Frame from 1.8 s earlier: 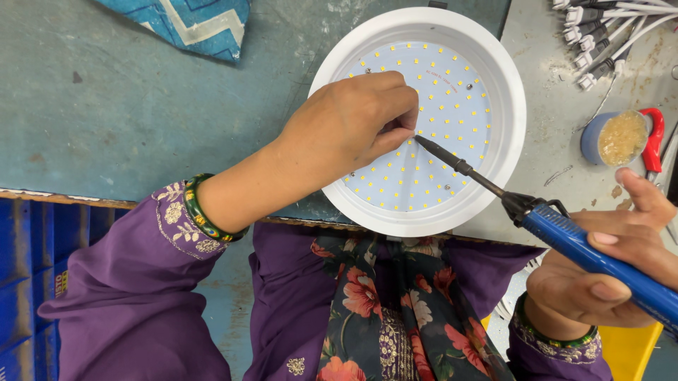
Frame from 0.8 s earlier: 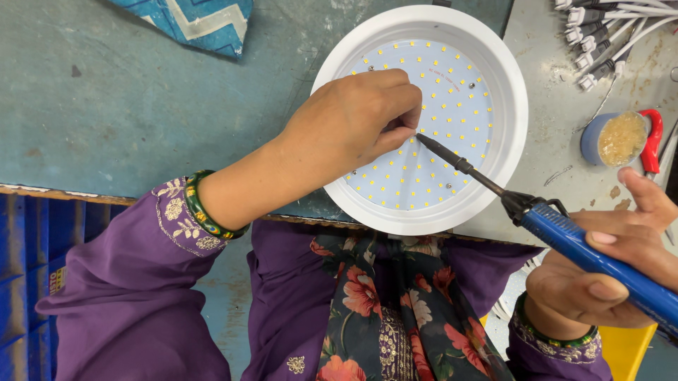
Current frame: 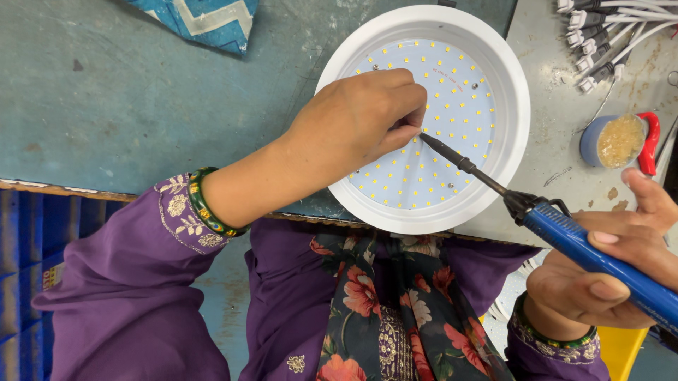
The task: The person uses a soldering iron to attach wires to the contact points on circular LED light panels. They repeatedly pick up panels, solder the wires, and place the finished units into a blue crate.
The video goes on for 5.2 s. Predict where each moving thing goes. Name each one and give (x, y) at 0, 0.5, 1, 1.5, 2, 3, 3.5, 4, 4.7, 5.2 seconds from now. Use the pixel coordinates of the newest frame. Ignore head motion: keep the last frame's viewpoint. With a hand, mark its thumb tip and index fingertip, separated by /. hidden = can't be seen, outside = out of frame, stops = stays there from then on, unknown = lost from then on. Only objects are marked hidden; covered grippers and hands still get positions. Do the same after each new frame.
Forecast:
blue soldering iron: (552, 223) (555, 224) (547, 225) (564, 226) (630, 222) (621, 181) (639, 194) (622, 190) (645, 203) (662, 194)
right hand: (614, 284)/(614, 245) (615, 288)/(615, 247) (603, 284)/(603, 246) (630, 299)/(628, 252) outside/(667, 249) (654, 240)/(619, 188) outside/(655, 207) (677, 245)/(661, 202) outside outside/(676, 202)

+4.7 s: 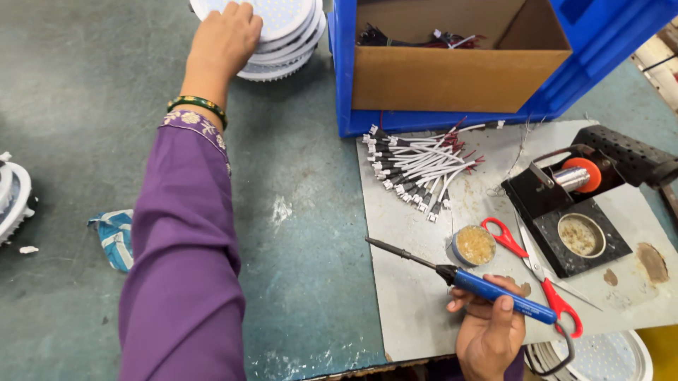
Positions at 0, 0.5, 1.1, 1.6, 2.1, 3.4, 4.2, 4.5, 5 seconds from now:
blue soldering iron: (465, 279) (483, 269) (453, 256) (384, 264) (408, 297) (441, 313) (447, 348) (439, 352) (417, 353)
round white LED panel: (257, 11) (273, 229) (299, 300) (305, 301) (299, 315) (314, 324) stops
left hand: (251, 33)/(250, 32) (229, 293)/(232, 287) (285, 331)/(278, 322) (295, 321)/(290, 318) (292, 331)/(286, 326) (304, 337)/(296, 329) (296, 342)/(300, 327) stops
right hand: (510, 292)/(490, 269) (521, 298)/(501, 269) (489, 285)/(467, 258) (421, 278)/(401, 259) (444, 315)/(418, 304) (474, 334)/(445, 323) (477, 359)/(472, 362) (480, 363)/(469, 331) (451, 377)/(440, 344)

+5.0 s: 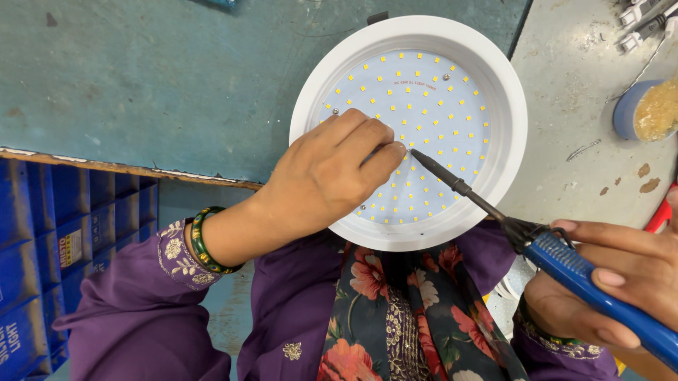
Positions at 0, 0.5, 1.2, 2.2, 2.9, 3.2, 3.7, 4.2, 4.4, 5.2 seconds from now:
blue soldering iron: (549, 250) (548, 249) (546, 248) (546, 249) (550, 250) (544, 249) (604, 258) outside outside outside
round white LED panel: (408, 133) (408, 133) (408, 133) (408, 133) (408, 133) (408, 133) (408, 133) (408, 133) (400, 136) (450, 139)
left hand: (380, 165)/(394, 148) (382, 162)/(394, 147) (382, 164)/(394, 149) (382, 164)/(392, 150) (381, 166)/(393, 151) (381, 164)/(393, 149) (383, 165)/(395, 150) (379, 113)/(408, 37) (460, 84)/(482, 8) (422, 134)/(423, 99)
right hand: (626, 328)/(589, 255) (629, 334)/(604, 257) (641, 329)/(614, 264) (615, 323)/(596, 258) (617, 334)/(598, 264) (621, 330)/(599, 264) outside/(664, 273) outside outside outside

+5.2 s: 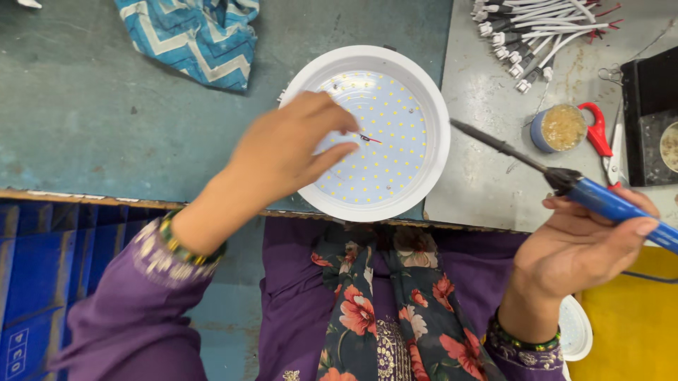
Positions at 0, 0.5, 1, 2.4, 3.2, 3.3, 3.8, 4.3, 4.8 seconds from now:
blue soldering iron: (588, 193) (532, 181) (535, 169) (608, 232) (517, 243) (513, 241) (498, 229) (494, 227) (485, 227)
left hand: (359, 148)/(356, 128) (391, 158)/(387, 146) (376, 156)/(374, 145) (377, 182)/(385, 169) (373, 175)/(376, 167) stops
right hand: (654, 242)/(621, 203) (604, 214)/(572, 185) (577, 202)/(553, 168) (663, 299)/(619, 232) (590, 295)/(568, 247) (583, 289)/(562, 241) (556, 269)/(542, 231) (550, 264)/(539, 228) (538, 267)/(529, 224)

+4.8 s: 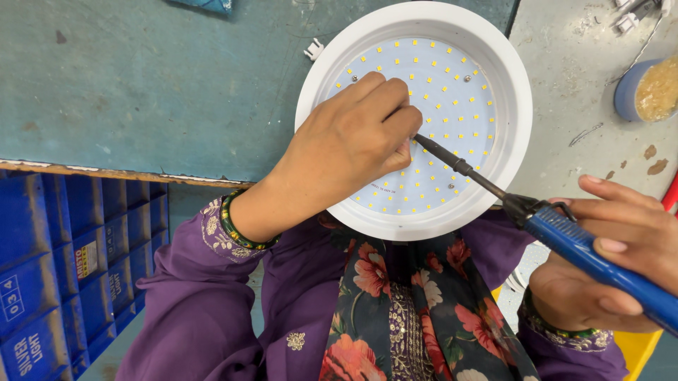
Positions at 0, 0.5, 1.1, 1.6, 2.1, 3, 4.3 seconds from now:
blue soldering iron: (550, 224) (578, 238) (558, 231) (554, 232) (547, 235) outside (656, 153)
left hand: (400, 138)/(402, 126) (401, 140)/(402, 126) (406, 135)/(402, 126) (404, 139)/(399, 130) (405, 137)/(397, 131) (370, 267)/(412, 218) unknown
right hand: (629, 304)/(614, 227) (663, 339)/(642, 257) (635, 315)/(616, 239) (633, 309)/(628, 233) (612, 317)/(582, 243) outside outside/(662, 160)

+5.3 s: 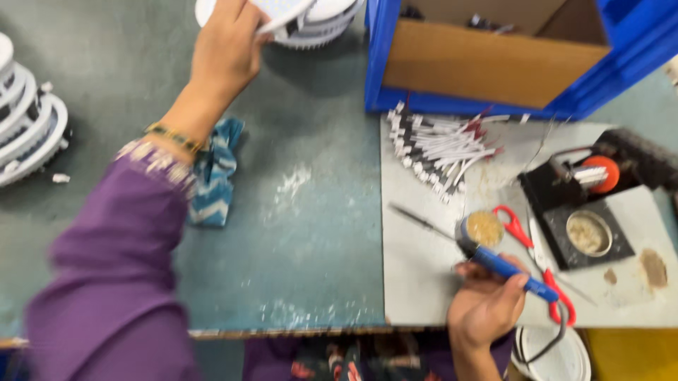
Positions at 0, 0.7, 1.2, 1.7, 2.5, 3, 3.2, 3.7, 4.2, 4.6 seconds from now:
round white LED panel: (257, 11) (258, 266) (247, 266) stops
blue and white zigzag cloth: (215, 175) (215, 175) (215, 175) (159, 210) (232, 223) (185, 212) (240, 216) (230, 215) (223, 211) (215, 211)
left hand: (261, 38)/(256, 28) (186, 282)/(206, 272) (247, 273)/(251, 256) (156, 209)/(144, 215) (250, 246)/(236, 243) (169, 236)/(171, 217) (262, 257)/(251, 249) (264, 243)/(253, 232) (227, 199)/(227, 192) (249, 251)/(256, 241)
right hand: (530, 280)/(506, 254) (530, 294)/(502, 261) (523, 297)/(493, 264) (523, 293)/(491, 263) (522, 296)/(489, 265) (518, 292)/(484, 266) (519, 294)/(485, 270) (519, 297)/(486, 271) (519, 296)/(493, 264) (519, 298)/(489, 269)

